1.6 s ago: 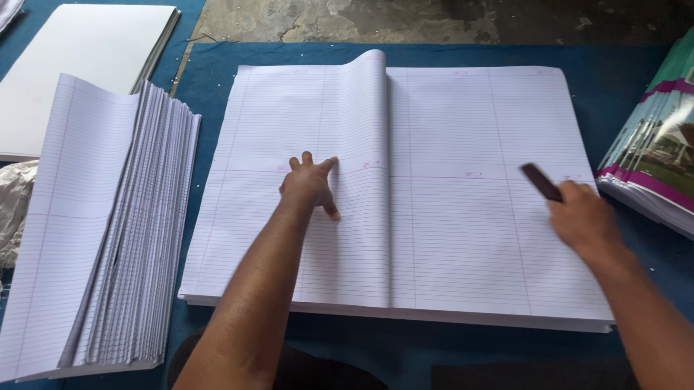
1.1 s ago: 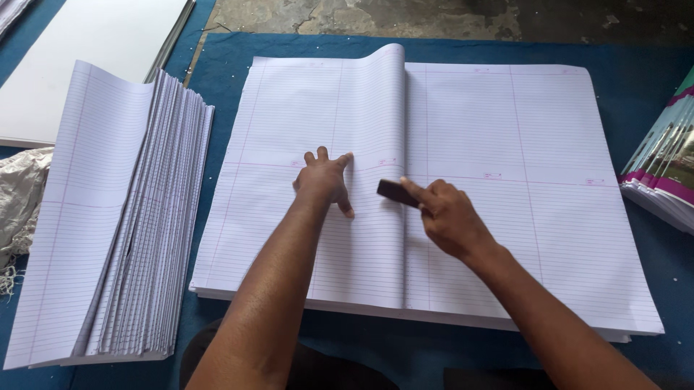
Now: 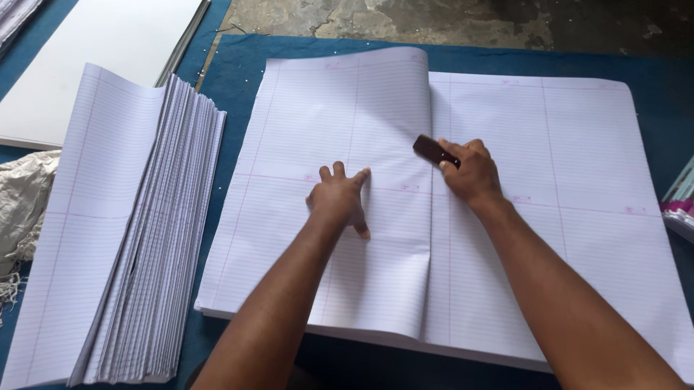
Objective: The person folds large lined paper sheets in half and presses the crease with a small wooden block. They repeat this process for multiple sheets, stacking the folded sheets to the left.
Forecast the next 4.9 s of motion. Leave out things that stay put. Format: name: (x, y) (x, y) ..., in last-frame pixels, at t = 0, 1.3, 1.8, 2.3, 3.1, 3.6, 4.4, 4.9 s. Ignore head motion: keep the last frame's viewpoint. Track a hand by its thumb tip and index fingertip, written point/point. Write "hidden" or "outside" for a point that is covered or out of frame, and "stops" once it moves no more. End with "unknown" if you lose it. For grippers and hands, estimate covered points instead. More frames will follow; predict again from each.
dark wooden block: (440, 155) (424, 94) (417, 147) (417, 207) (429, 313) (434, 337) (540, 226) (547, 237)
left hand: (367, 242)/(367, 171) (362, 243)/(363, 170) (362, 246)/(360, 172) (362, 246)/(345, 189) (361, 241)/(340, 205) stops
right hand: (443, 166)/(443, 141) (429, 109)/(432, 87) (423, 159)/(420, 135) (423, 213)/(409, 191) (435, 303)/(410, 289) (445, 326)/(417, 313) (538, 230)/(544, 214) (450, 208)/(461, 198)

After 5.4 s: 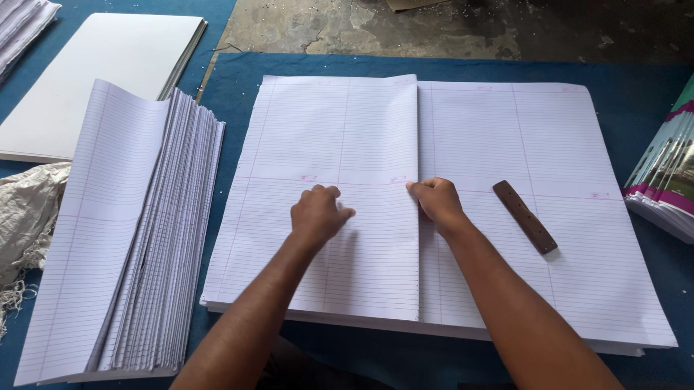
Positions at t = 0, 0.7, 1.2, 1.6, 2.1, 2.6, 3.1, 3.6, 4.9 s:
large folded lined paper sheet: (327, 190) (378, 194) (410, 196) (396, 191) (384, 191) (377, 188) stops
left hand: (354, 213)/(336, 196) (303, 206)/(280, 196) (320, 208)/(319, 206) (320, 204)/(323, 198) (320, 205)/(325, 200) (331, 201)/(326, 196) stops
right hand: (408, 184)/(414, 194) (467, 181)/(467, 191) (486, 171)/(491, 178) (445, 190)/(433, 174) (412, 204)/(429, 171) (379, 207)/(398, 173) (375, 209)/(393, 174) (374, 209)/(391, 176) (367, 218)/(387, 182)

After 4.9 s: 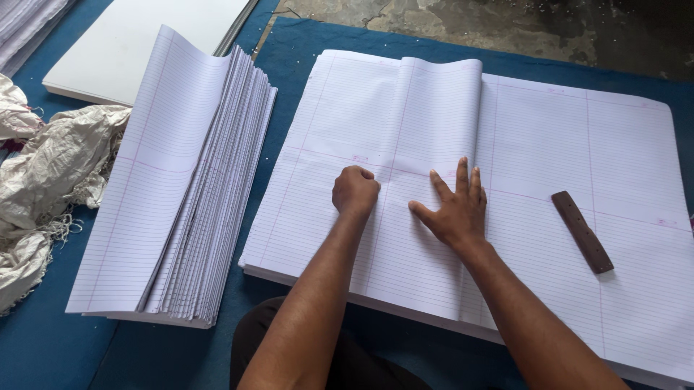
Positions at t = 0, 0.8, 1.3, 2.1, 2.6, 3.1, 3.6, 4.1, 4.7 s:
dark wooden block: (582, 232) (582, 232) (584, 234) (500, 188) (479, 222) (482, 180) (485, 129) (483, 86) (482, 65)
left hand: (374, 185)/(370, 179) (393, 196)/(393, 188) (397, 214)/(415, 166) (397, 208)/(418, 163) (397, 200)/(419, 162) (400, 184)/(428, 162) (404, 178)/(429, 162) (402, 182)/(428, 159) (398, 191)/(425, 157)
right hand: (410, 207)/(434, 175) (504, 198)/(524, 177) (569, 247)/(589, 246) (497, 204)/(485, 178) (469, 234)/(467, 211) (472, 198)/(474, 174) (476, 148)/(481, 130) (478, 109)/(487, 92) (478, 89)/(492, 74)

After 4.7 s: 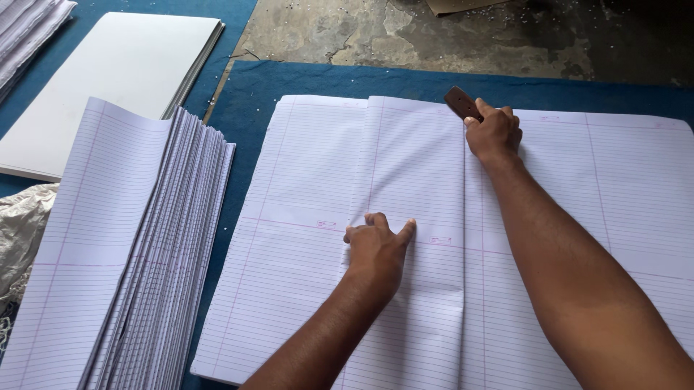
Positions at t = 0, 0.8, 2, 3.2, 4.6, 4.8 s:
dark wooden block: (465, 106) (462, 186) (462, 376) outside outside outside
large folded lined paper sheet: (412, 238) (409, 248) (402, 252) (401, 250) (399, 246) (404, 250)
left hand: (381, 263)/(411, 217) (380, 293)/(396, 225) (380, 315)/(372, 232) (382, 316)/(374, 231) (393, 287)/(418, 254) (444, 308)/(430, 282)
right hand: (467, 122)/(481, 102) (464, 196)/(468, 170) (473, 367)/(452, 336) outside outside outside

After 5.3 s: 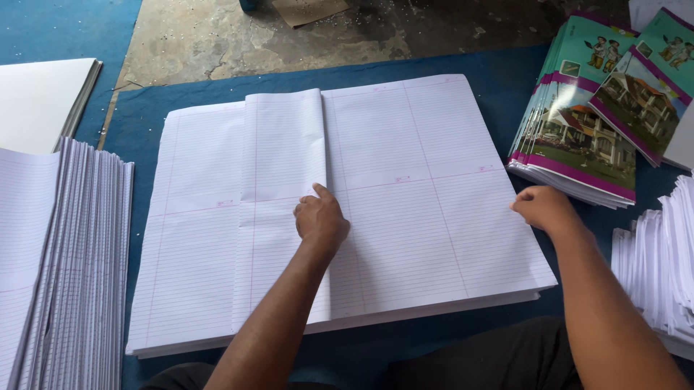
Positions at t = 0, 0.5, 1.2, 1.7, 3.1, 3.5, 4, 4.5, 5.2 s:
large folded lined paper sheet: (285, 203) (302, 191) (348, 181) (346, 194) (25, 233) outside outside (7, 287) (20, 285)
left hand: (336, 219)/(312, 183) (316, 183)/(316, 175) (312, 172)/(309, 159) (322, 217)/(318, 212) (4, 272)/outside outside outside (11, 310)/outside (15, 308)/outside
right hand: (512, 207)/(515, 205) (437, 200)/(445, 185) (392, 202)/(388, 206) (376, 227)/(385, 212) (67, 309)/(99, 246) (13, 356)/(51, 292) (20, 355)/(55, 314) (27, 343)/(79, 278) (47, 342)/(88, 282)

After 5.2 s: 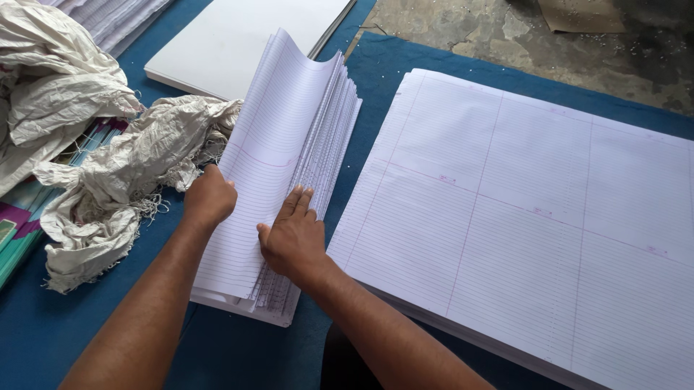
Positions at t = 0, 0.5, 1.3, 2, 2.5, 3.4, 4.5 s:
left hand: (230, 182)/(213, 177) (227, 180)/(214, 172) (262, 180)/(236, 140) (444, 230)/(444, 219) (511, 264)/(515, 250) (618, 318)/(629, 304) (623, 321)/(632, 305)
right hand: (262, 226)/(300, 190) (271, 215)/(302, 178) (316, 201)/(337, 175) (455, 252)/(464, 239) (524, 285)/(533, 258) outside outside

